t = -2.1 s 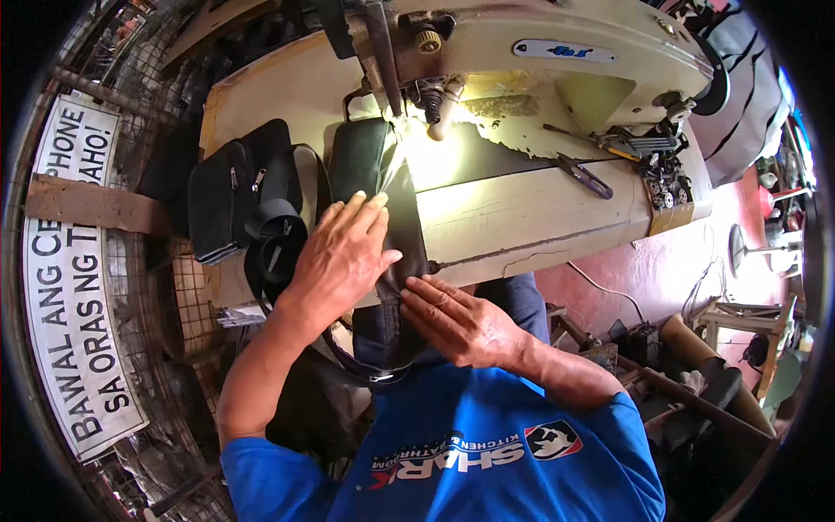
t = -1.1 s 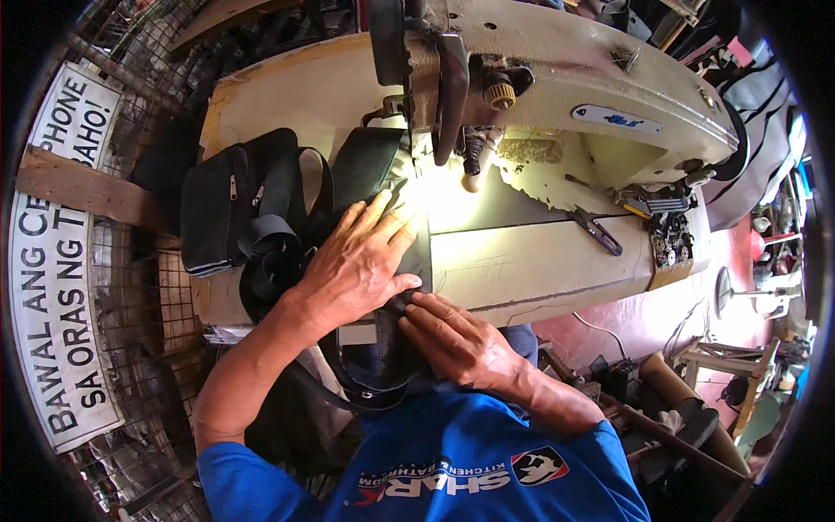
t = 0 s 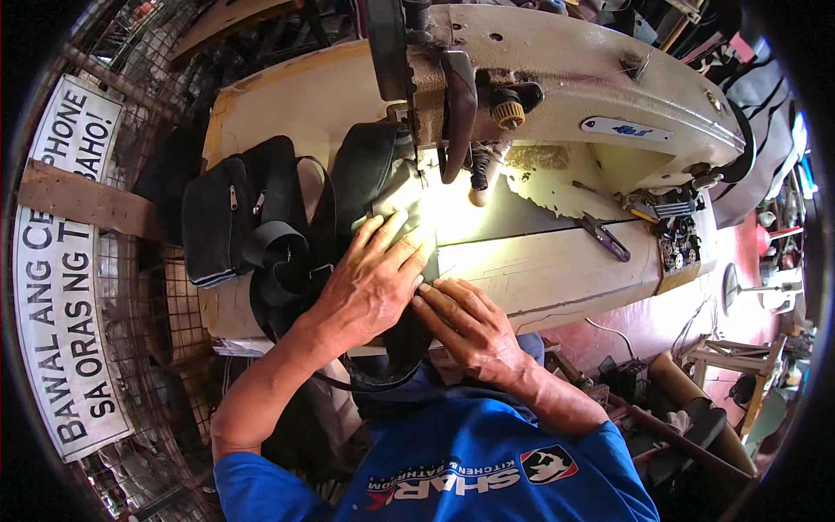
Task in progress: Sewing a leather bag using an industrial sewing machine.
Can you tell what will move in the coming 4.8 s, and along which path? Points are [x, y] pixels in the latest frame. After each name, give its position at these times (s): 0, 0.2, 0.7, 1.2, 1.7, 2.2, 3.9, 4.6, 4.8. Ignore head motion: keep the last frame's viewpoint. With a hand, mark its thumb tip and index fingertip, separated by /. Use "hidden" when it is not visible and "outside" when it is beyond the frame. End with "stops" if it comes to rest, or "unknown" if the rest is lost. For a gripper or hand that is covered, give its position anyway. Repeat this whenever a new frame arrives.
black leather bag piece with strap: [386, 248] [386, 247] [384, 247] [372, 234] [377, 217] [366, 195] [326, 271] [327, 296] [347, 301]
purple thread snips: [604, 238] [604, 238] [604, 238] [604, 238] [604, 238] [604, 238] [604, 238] [598, 226] [482, 277]
left hand: [417, 276]/[433, 237] [416, 274]/[431, 235] [405, 290]/[428, 254] [412, 299]/[430, 246] [410, 263]/[420, 217] [401, 230]/[416, 190] [400, 271]/[383, 219] [362, 239]/[357, 230] [370, 231]/[363, 224]
right hand: [442, 343]/[421, 299] [443, 339]/[420, 298] [447, 344]/[431, 308] [455, 336]/[437, 301] [456, 298]/[435, 263] [450, 261]/[428, 230] [746, 156]/[741, 146] [598, 239]/[593, 216] [489, 281]/[482, 262]

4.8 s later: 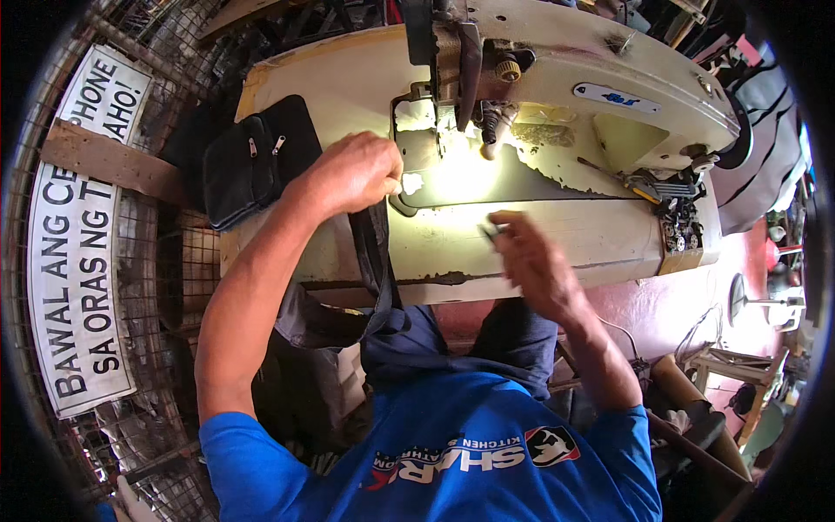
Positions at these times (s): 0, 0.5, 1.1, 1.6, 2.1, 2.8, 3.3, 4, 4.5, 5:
black leather bag piece with strap: [365, 254] [374, 246] [368, 237] [370, 256] [372, 245] [369, 242] [357, 359] [362, 190] [378, 214] [386, 216]
purple thread snips: [493, 234] [416, 226] [434, 215] [458, 184] [513, 185] [585, 190] stops
left hand: [392, 189]/[385, 185] [413, 166]/[409, 160] [413, 160]/[408, 153] [422, 179]/[418, 173] [412, 114]/[404, 113] [387, 87]/[379, 79] [363, 409]/[366, 368] [371, 33]/[369, 45] [393, 181]/[409, 160] [399, 214]/[409, 177]
right hand: [500, 241]/[494, 225] [401, 192]/[398, 205] [426, 186]/[416, 191] [466, 191]/[453, 164] [512, 204]/[521, 170] [416, 318]/[384, 291] [384, 330]/[349, 300] [390, 261]/[374, 252] [413, 235]/[420, 211] [421, 231]/[435, 218]

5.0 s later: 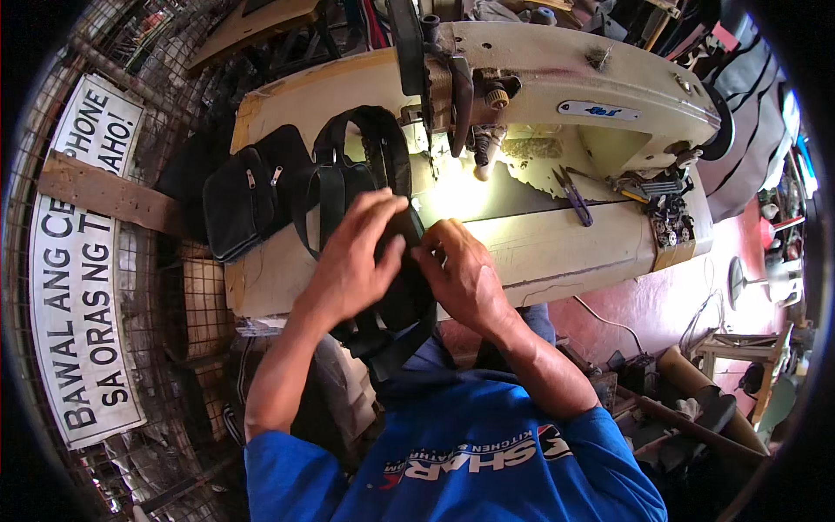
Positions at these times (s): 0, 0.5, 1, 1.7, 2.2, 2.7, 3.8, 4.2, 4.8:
black leather bag piece with strap: [385, 241] [355, 226] [364, 235] [393, 256] [402, 234] [404, 238] [384, 216] [381, 214] [381, 208]
left hand: [397, 238]/[404, 202] [455, 302]/[430, 262] [314, 253]/[321, 236] [409, 203]/[422, 171] [414, 184]/[427, 159] [417, 188]/[427, 159] [426, 235]/[431, 202] [433, 241]/[437, 199] [428, 232]/[433, 191]
right hand: [419, 253]/[431, 239] [398, 176]/[371, 171] [444, 303]/[423, 259] [431, 279]/[428, 234] [440, 262]/[437, 214] [441, 263]/[438, 213] [463, 314]/[445, 289] [455, 316]/[437, 292] [457, 314]/[434, 280]

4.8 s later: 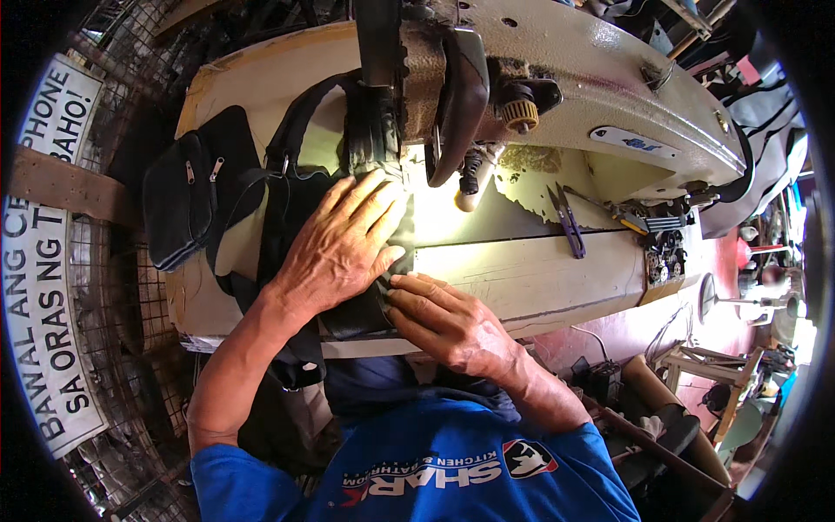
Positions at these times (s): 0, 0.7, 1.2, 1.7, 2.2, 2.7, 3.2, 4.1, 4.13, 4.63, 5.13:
black leather bag piece with strap: [337, 215] [336, 221] [334, 206] [334, 207] [334, 204] [333, 204] [337, 199] [315, 183] [327, 168] [309, 187] [294, 200]
left hand: [393, 246]/[402, 198] [393, 257]/[401, 210] [397, 242]/[402, 189] [385, 244]/[397, 210] [382, 244]/[388, 213] [393, 247]/[405, 209] [390, 254]/[402, 209] [382, 229]/[381, 180] [373, 252]/[361, 191] [261, 304]/[226, 259] [260, 285]/[231, 250]
right hand: [421, 346]/[396, 307] [424, 348]/[398, 314] [424, 321]/[405, 289] [422, 319]/[404, 289] [421, 322]/[403, 297] [420, 322]/[409, 299] [424, 323]/[404, 298] [428, 266]/[410, 249] [428, 267]/[411, 248] [352, 246]/[353, 194] [243, 142]/[262, 128]

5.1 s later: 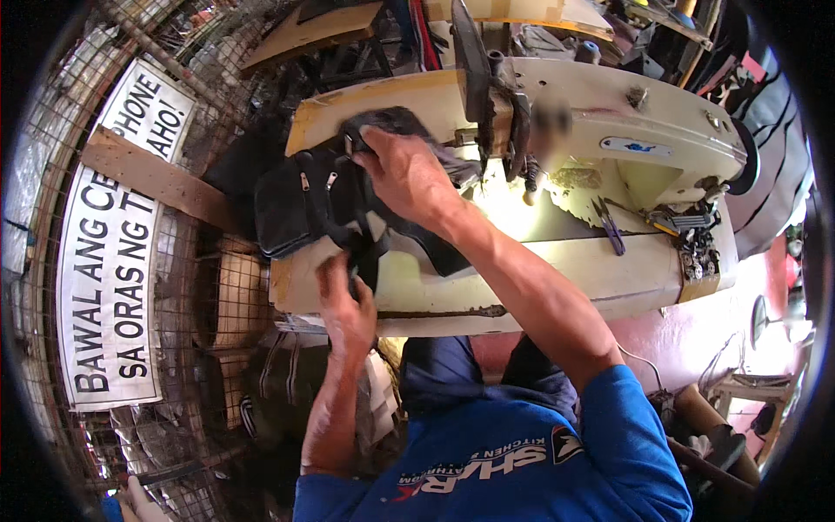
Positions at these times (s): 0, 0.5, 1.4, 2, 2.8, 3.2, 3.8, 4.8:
black leather bag piece with strap: [398, 209] [443, 241] [438, 247] [445, 250] [436, 247] [441, 248] [441, 243] [439, 225]
left hand: [359, 279]/[339, 246] [337, 163]/[372, 130] [470, 256]/[464, 220] [474, 268]/[479, 229] [473, 251]/[478, 219] [476, 258]/[473, 225] [481, 254]/[478, 211] [468, 265]/[475, 236]
right hand: [365, 160]/[378, 152] [446, 375]/[446, 347] [481, 347]/[464, 306] [484, 351]/[462, 320] [495, 333]/[478, 297] [500, 335]/[478, 297] [503, 314]/[481, 285] [495, 319]/[480, 287]

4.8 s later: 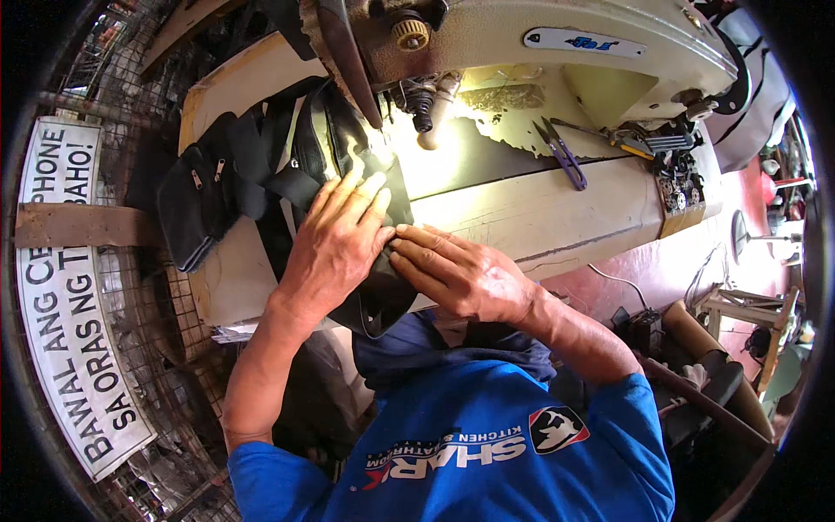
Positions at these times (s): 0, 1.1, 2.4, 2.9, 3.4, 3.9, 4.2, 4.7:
black leather bag piece with strap: [339, 189] [328, 167] [353, 246] [356, 264] [352, 257] [359, 256] stops
left hand: [387, 229]/[387, 192] [381, 192]/[393, 155] [418, 367]/[405, 357] [383, 220]/[375, 176] [399, 247]/[399, 189] [388, 232]/[383, 183] [374, 221]/[391, 179] [400, 234]/[393, 177]
right hand: [432, 287]/[404, 254] [434, 247]/[403, 219] [434, 330]/[409, 307] [433, 329]/[405, 305] [433, 332]/[415, 308] [439, 335]/[408, 309] [434, 339]/[412, 311] [444, 338]/[411, 308]

